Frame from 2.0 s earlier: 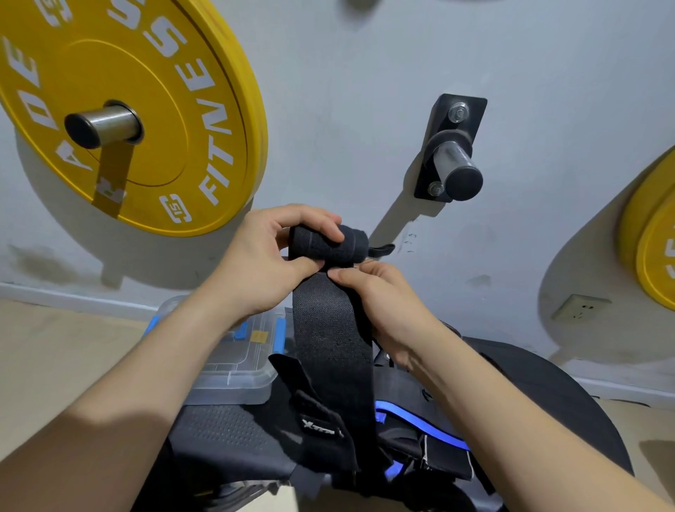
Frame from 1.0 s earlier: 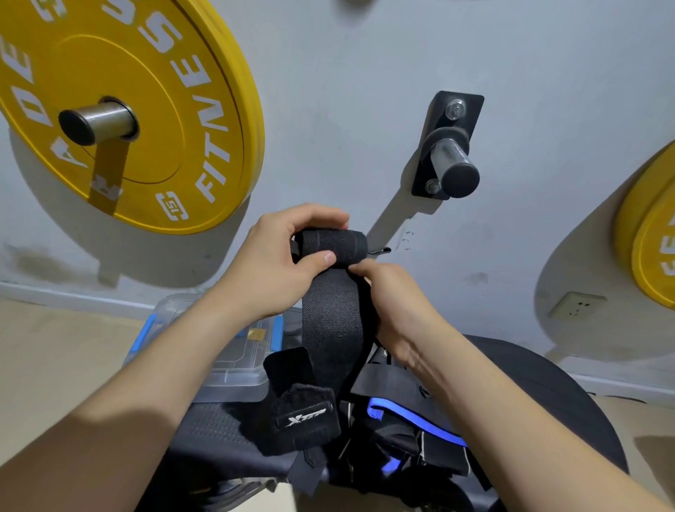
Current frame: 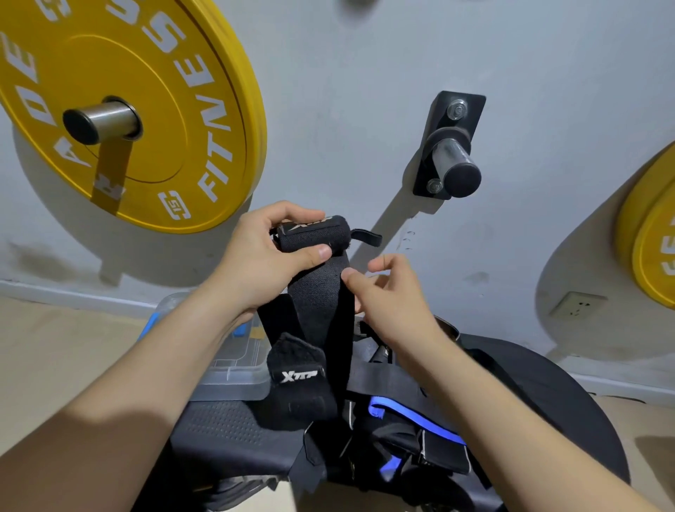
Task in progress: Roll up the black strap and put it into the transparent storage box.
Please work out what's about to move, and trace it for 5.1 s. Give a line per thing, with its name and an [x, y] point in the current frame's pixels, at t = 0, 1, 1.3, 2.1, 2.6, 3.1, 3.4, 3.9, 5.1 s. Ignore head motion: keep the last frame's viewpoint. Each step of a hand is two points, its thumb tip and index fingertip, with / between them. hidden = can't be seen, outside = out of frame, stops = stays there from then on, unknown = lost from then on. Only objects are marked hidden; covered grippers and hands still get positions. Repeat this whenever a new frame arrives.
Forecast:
black strap with white logo: [316, 255] [314, 238] [303, 246] [321, 259] [329, 250] [335, 251] [325, 249] [334, 263] [345, 267]
left hand: [328, 252]/[323, 220] [307, 226]/[306, 220] [299, 224]/[279, 200] [324, 288]/[342, 216] [339, 256]/[335, 219] [351, 241]/[337, 225] [337, 251]/[327, 212] [329, 248]/[333, 228] [337, 261]/[342, 244]
right hand: [346, 269]/[360, 272] [297, 305]/[321, 290] [278, 371]/[272, 359] [343, 254]/[335, 259] [350, 246]/[342, 245] [355, 253]/[352, 219] [340, 282]/[329, 293] [358, 269]/[352, 263] [401, 248]/[401, 224]

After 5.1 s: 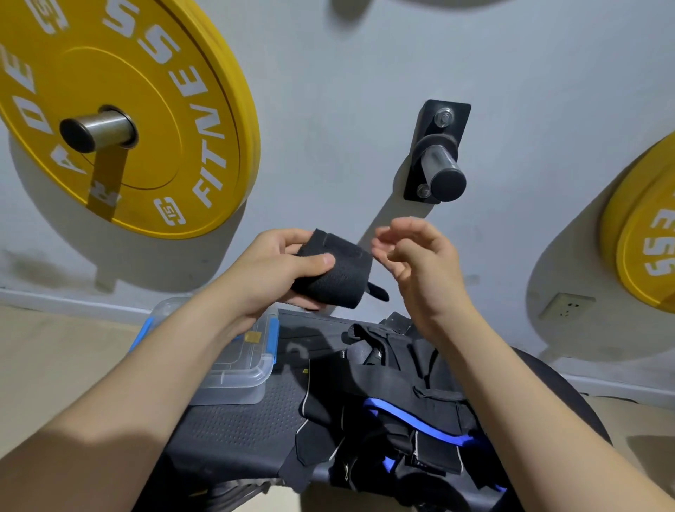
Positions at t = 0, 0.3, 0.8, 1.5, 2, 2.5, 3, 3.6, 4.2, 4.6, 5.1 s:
black strap with white logo: [335, 270] [325, 257] [322, 261] [329, 273] [330, 265] [320, 267] [352, 287] [346, 276] [314, 317] [246, 332] [247, 393]
transparent storage box with blue latches: [224, 375] [224, 375] [224, 375] [224, 375] [224, 375] [224, 375] [224, 375] [224, 375] [224, 375] [224, 375] [197, 362]
transparent lid with blue handle: [211, 343] [211, 343] [211, 343] [211, 343] [211, 343] [211, 343] [211, 343] [211, 343] [211, 343] [211, 343] [190, 343]
left hand: [328, 264]/[332, 248] [315, 247]/[328, 241] [315, 236]/[313, 239] [325, 239]/[333, 252] [331, 233]/[331, 242] [323, 265]/[331, 245] [362, 271]/[354, 263] [360, 272]/[350, 237] [328, 311]/[316, 287] [248, 316]/[254, 310] [209, 362]/[199, 346]
right hand: [390, 251]/[389, 227] [357, 247]/[345, 251] [326, 265]/[330, 262] [303, 303]/[333, 251] [326, 267]/[357, 249] [367, 288]/[339, 268] [372, 247]/[386, 286] [356, 259]/[343, 267] [320, 270]/[290, 302] [264, 311]/[254, 298] [287, 402]/[270, 372]

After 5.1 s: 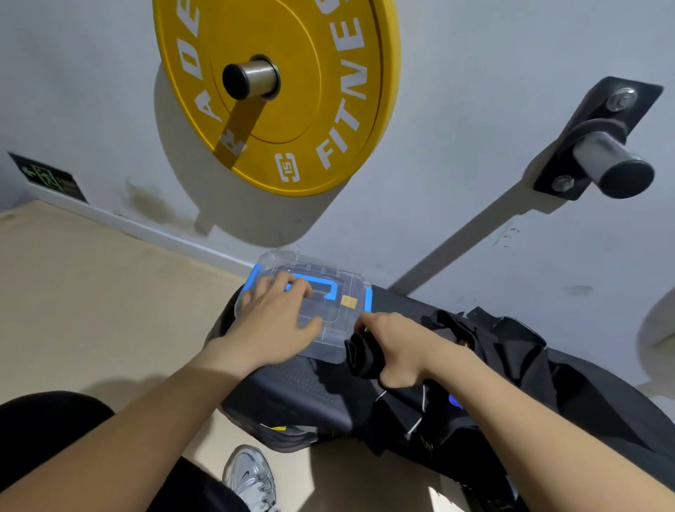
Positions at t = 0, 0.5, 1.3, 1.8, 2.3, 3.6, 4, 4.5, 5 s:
black strap with white logo: [365, 354] [358, 341] [327, 347] [332, 333] [333, 348] [348, 345] stops
transparent storage box with blue latches: [308, 315] [303, 302] [295, 295] [294, 295] [295, 292] [291, 299] [310, 302] stops
transparent lid with blue handle: [308, 296] [300, 284] [292, 282] [291, 281] [292, 281] [285, 286] [300, 276] [306, 272] [283, 232]
left hand: [321, 317]/[310, 300] [297, 318]/[266, 307] [290, 335]/[281, 311] [244, 300]/[235, 297] [288, 347]/[294, 308] [276, 351]/[279, 326] [281, 332]/[279, 311] [296, 311]/[287, 297] [266, 257]/[259, 255]
right hand: [388, 371]/[371, 339] [360, 361]/[375, 329] [328, 372]/[340, 332] [325, 352]/[347, 318] [343, 374]/[345, 334] [330, 278]/[348, 274] [341, 258]/[350, 238] [347, 263]/[357, 273] [344, 303]/[340, 298]

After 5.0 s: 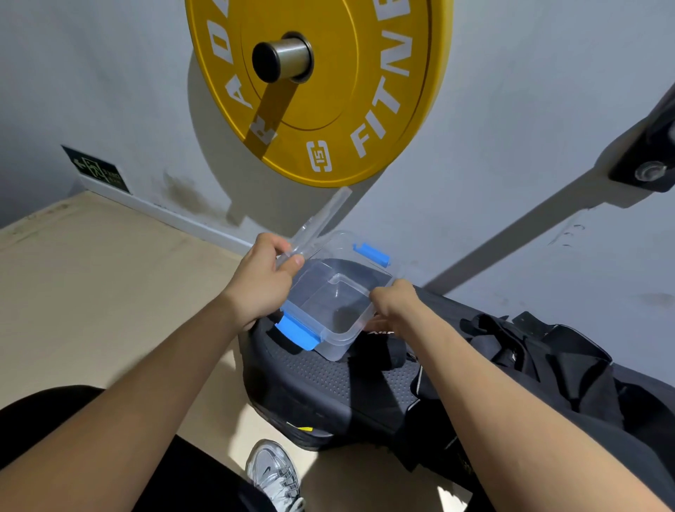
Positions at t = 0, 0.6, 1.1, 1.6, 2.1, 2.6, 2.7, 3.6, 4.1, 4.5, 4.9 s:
black strap with white logo: [382, 349] [382, 349] [382, 349] [369, 350] [387, 267] [371, 306] [379, 333] [353, 319] stops
transparent storage box with blue latches: [335, 296] [346, 259] [326, 279] [324, 284] [328, 289] [399, 303] [393, 327] [383, 323] [393, 317] [399, 333] [365, 315]
transparent lid with blue handle: [313, 227] [301, 276] [316, 305] [317, 307] [317, 307] [317, 307] [317, 307] [317, 307] [315, 310] [317, 310] [320, 280]
left hand: [295, 252]/[288, 250] [254, 281]/[262, 285] [261, 311]/[268, 308] [295, 301]/[270, 288] [296, 305]/[275, 289] [336, 311]/[329, 298] [342, 327]/[333, 313] [337, 341]/[330, 329] [305, 344]/[288, 338] [296, 349]/[292, 337] [292, 312]/[283, 301]
right hand: [376, 303]/[372, 297] [394, 276]/[396, 283] [366, 288]/[375, 288] [387, 374]/[370, 330] [375, 281]/[416, 260] [376, 333]/[368, 296] [393, 362]/[373, 326] [409, 353]/[445, 318] [436, 336]/[446, 317] [436, 339]/[447, 325] [407, 332]/[419, 315]

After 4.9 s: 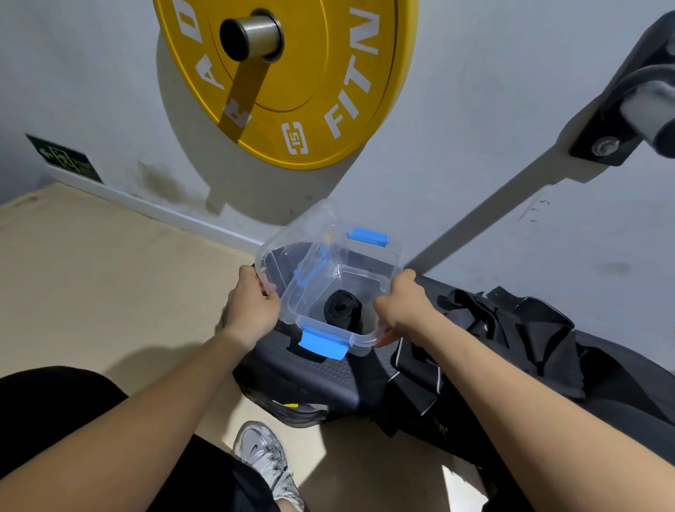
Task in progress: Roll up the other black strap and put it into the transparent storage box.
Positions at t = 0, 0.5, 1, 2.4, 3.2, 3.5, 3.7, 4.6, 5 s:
transparent storage box with blue latches: [343, 290] [326, 281] [332, 281] [328, 268] stops
transparent lid with blue handle: [298, 259] [285, 247] [298, 228] [289, 243] stops
black strap with yellow lettering: hidden hidden hidden [508, 392] [580, 377] [539, 342] [539, 326] [558, 328] [552, 322]
bunch of black and blue straps: [490, 348] [490, 348] [490, 348] [569, 410] outside outside outside outside outside
left hand: [273, 294]/[264, 283] [255, 300]/[255, 270] [282, 282]/[283, 235] [507, 388]/[502, 383] [574, 340]/[590, 351] [520, 333]/[535, 347] [510, 305]/[553, 328] [586, 348]/[560, 332] [579, 318]/[573, 315]
right hand: [384, 307]/[396, 291] [358, 288]/[372, 287] [378, 297]/[384, 289] [634, 419]/[646, 392] [622, 368]/[595, 365] [620, 358]/[588, 307] [582, 367]/[564, 340] [605, 351]/[571, 344] [580, 309]/[608, 342]

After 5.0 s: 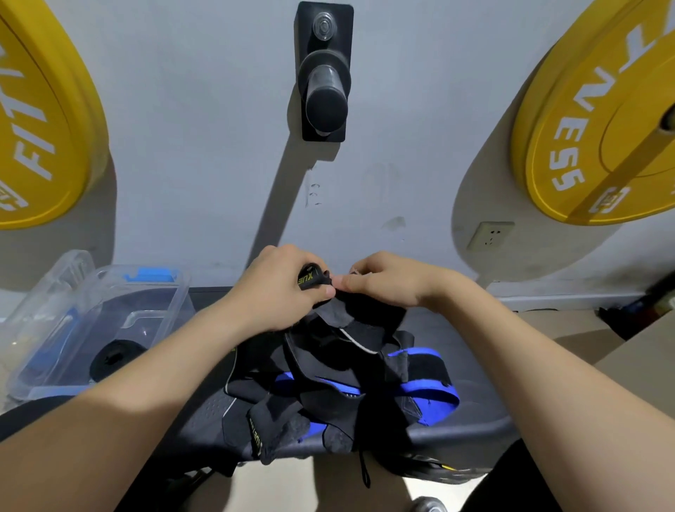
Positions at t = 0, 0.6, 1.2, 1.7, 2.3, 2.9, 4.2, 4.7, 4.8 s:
black strap with yellow lettering: [314, 301] [299, 322] [221, 386] [200, 412] [207, 372] [237, 420] [255, 392] [232, 386] [234, 380]
second black strap with yellow lettering: [258, 428] [258, 428] [258, 428] [258, 428] [279, 345] [303, 326] [293, 342] [278, 311] [278, 286]
bunch of black and blue straps: [364, 372] [375, 365] [348, 360] [334, 366] [353, 377] [353, 377] [370, 361] [369, 375] [368, 369]
left hand: [334, 288]/[329, 287] [306, 302]/[309, 300] [216, 340]/[227, 345] [189, 396]/[201, 378] [217, 315]/[240, 316] [320, 345]/[305, 343] [294, 312]/[280, 317] [284, 282]/[275, 291] [272, 257]/[268, 271]
right hand: [330, 280]/[361, 299] [406, 278]/[389, 281] [288, 399]/[300, 363] [293, 428]/[262, 387] [302, 328]/[282, 335] [338, 321]/[326, 330] [309, 382]/[313, 342] [345, 347]/[352, 350] [358, 326]/[368, 336]

